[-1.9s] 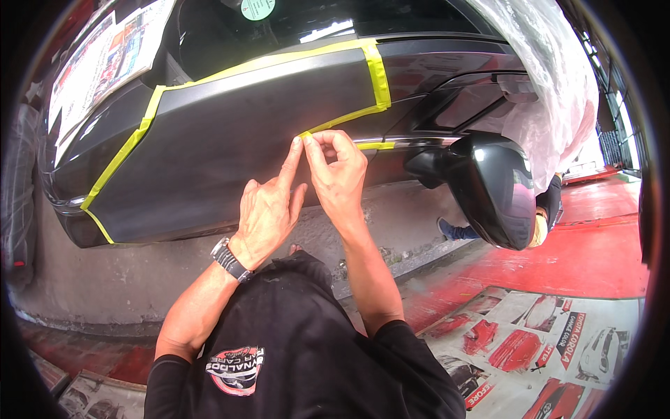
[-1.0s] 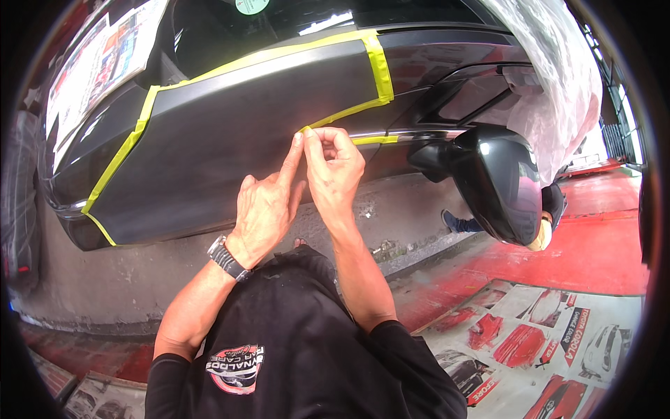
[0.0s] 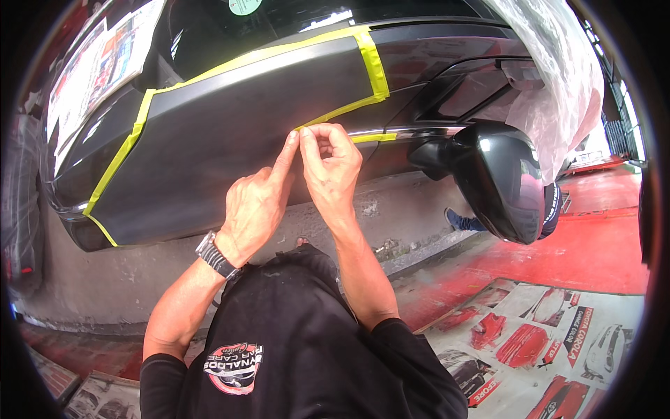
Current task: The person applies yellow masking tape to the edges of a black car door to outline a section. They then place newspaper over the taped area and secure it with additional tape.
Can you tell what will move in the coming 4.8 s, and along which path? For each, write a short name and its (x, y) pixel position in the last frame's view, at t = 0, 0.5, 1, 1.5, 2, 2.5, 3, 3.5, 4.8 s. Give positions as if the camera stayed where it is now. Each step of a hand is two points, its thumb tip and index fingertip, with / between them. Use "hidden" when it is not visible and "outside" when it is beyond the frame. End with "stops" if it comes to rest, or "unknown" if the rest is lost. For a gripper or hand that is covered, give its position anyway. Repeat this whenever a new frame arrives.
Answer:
yellow masking tape roll: hidden hidden hidden hidden hidden (269, 243) (275, 244) (274, 251) (252, 229)
left hand: (286, 180)/(293, 133) (284, 187)/(291, 134) (281, 189)/(289, 132) (284, 188)/(289, 133) (291, 188)/(290, 134) (277, 234)/(264, 196) (272, 247)/(267, 223) (273, 253)/(281, 248) (264, 252)/(262, 218)
right hand: (305, 133)/(309, 134) (306, 130)/(308, 137) (304, 130)/(307, 136) (304, 128)/(308, 136) (314, 129)/(319, 143) (297, 132)/(306, 146) (305, 135)/(318, 147) (307, 132)/(321, 144) (271, 251)/(271, 239)

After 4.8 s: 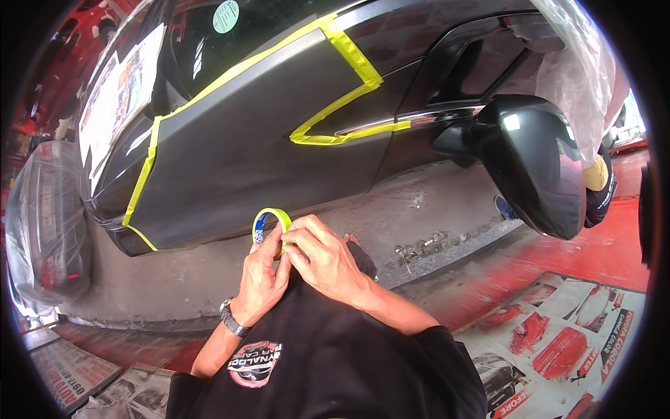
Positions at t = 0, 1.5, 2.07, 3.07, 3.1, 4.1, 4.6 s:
yellow masking tape roll: (271, 230) (272, 232) (270, 226) (244, 226) (260, 238) hidden hidden
small piece of yellow tape: hidden hidden hidden (332, 188) (335, 181) (312, 137) (315, 135)
left hand: (287, 252)/(282, 219) (288, 254)/(288, 221) (287, 253)/(289, 218) (245, 236)/(255, 226) (253, 235)/(261, 231) (311, 192)/(300, 147) (317, 190)/(303, 148)
right hand: (289, 251)/(288, 240) (302, 241)/(301, 237) (303, 242)/(298, 237) (332, 202)/(333, 200) (339, 190)/(339, 189) (321, 144)/(319, 140) (325, 140)/(324, 140)

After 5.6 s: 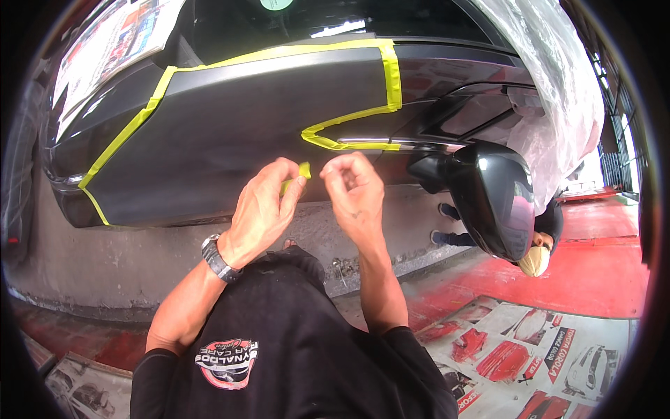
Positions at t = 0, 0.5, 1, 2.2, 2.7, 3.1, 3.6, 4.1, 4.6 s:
small piece of yellow tape: (305, 170) (304, 185) (309, 134) (308, 131) (306, 132) (305, 133) (302, 131) (294, 130) hidden
left hand: (298, 177)/(291, 179) (298, 186)/(294, 183) (304, 185)/(300, 149) (299, 184)/(299, 135) (292, 189)/(297, 134) (294, 175)/(293, 153) (290, 140)/(274, 163) (291, 133)/(276, 157) (290, 132)/(277, 150)
right hand: (328, 166)/(329, 168) (310, 186)/(312, 182) (317, 138)/(317, 137) (309, 138)/(314, 136) (309, 133)/(314, 143) (312, 131)/(314, 138) (312, 134)/(311, 137) (301, 138)/(306, 143) (302, 135)/(307, 143)

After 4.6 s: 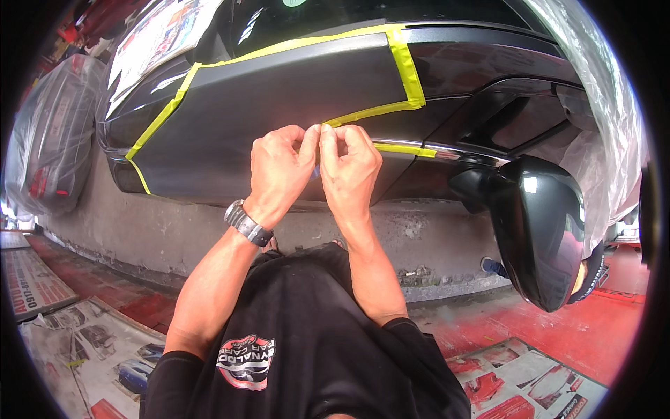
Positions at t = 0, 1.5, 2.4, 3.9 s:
yellow masking tape roll: hidden (300, 205) (253, 248) (226, 241)
left hand: (316, 128)/(306, 145) (303, 171)/(296, 188) (251, 223)/(253, 235) (228, 243)/(231, 234)
right hand: (327, 131)/(332, 140) (333, 141)/(335, 145) (343, 135)/(356, 142) (351, 175)/(397, 151)

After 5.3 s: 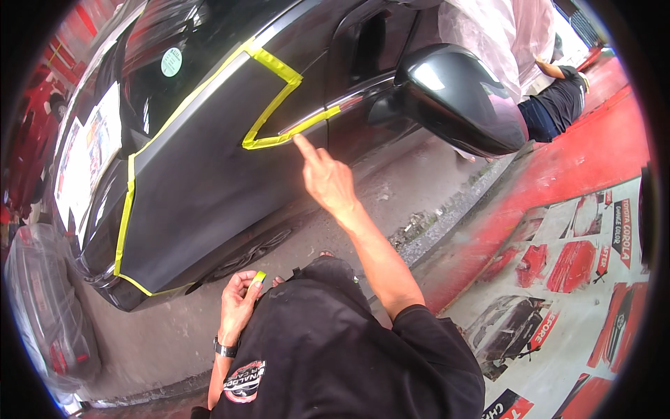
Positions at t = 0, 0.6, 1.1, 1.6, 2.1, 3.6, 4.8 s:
yellow masking tape roll: (256, 281) (271, 249) (230, 268) (276, 306) (333, 304) (282, 271) (106, 369)
Life & Showbiz newspaper sheet: (96, 152) (96, 152) (96, 152) (98, 145) (93, 149) (65, 291) (121, 349)
left hand: (259, 283)/(255, 273) (269, 264)/(259, 244) (198, 276)/(192, 258) (101, 160)/(101, 145) (105, 170)/(106, 163) unknown
right hand: (311, 164)/(302, 133) (385, 400)/(322, 390) (232, 304)/(229, 281) (262, 314)/(269, 308) (324, 304)/(334, 299) (268, 278)/(282, 267) (126, 396)/(115, 391)

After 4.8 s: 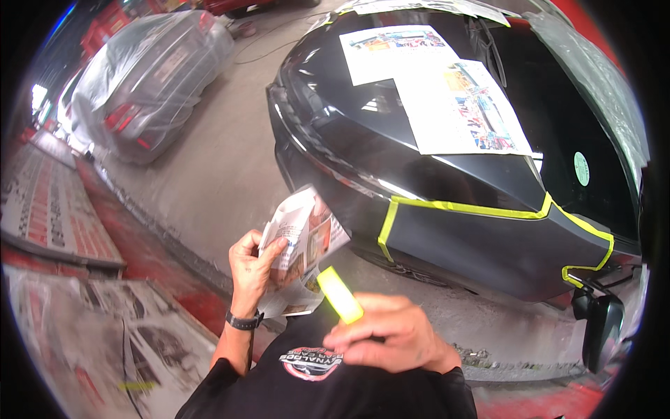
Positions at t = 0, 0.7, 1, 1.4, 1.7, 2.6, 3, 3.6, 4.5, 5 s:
yellow masking tape roll: (340, 295) (271, 188) (273, 176) (373, 189) (373, 195) (333, 146) (350, 115) (348, 115) (340, 116) (339, 113)
Life & Showbiz newspaper sheet: (298, 249) (260, 183) (234, 153) (248, 140) (280, 109) (296, 123) (303, 119) (303, 109) stops
left hand: (282, 239)/(272, 249) (236, 208)/(247, 207) (188, 152)/(199, 149) (218, 61)/(221, 59) (301, 39)/(295, 28) (315, 175)/(325, 119) (315, 195)/(320, 143) (309, 143)/(313, 125) (318, 110)/(319, 105) (318, 111)/(320, 105)
right hand: (339, 351)/(328, 335) (236, 204)/(247, 196) (246, 199)/(250, 186) (347, 185)/(352, 180) (355, 187)/(358, 191) (315, 164)/(319, 148) (335, 138)/(332, 119) (336, 137)/(336, 113) (335, 145)/(331, 120) (330, 137)/(329, 114)

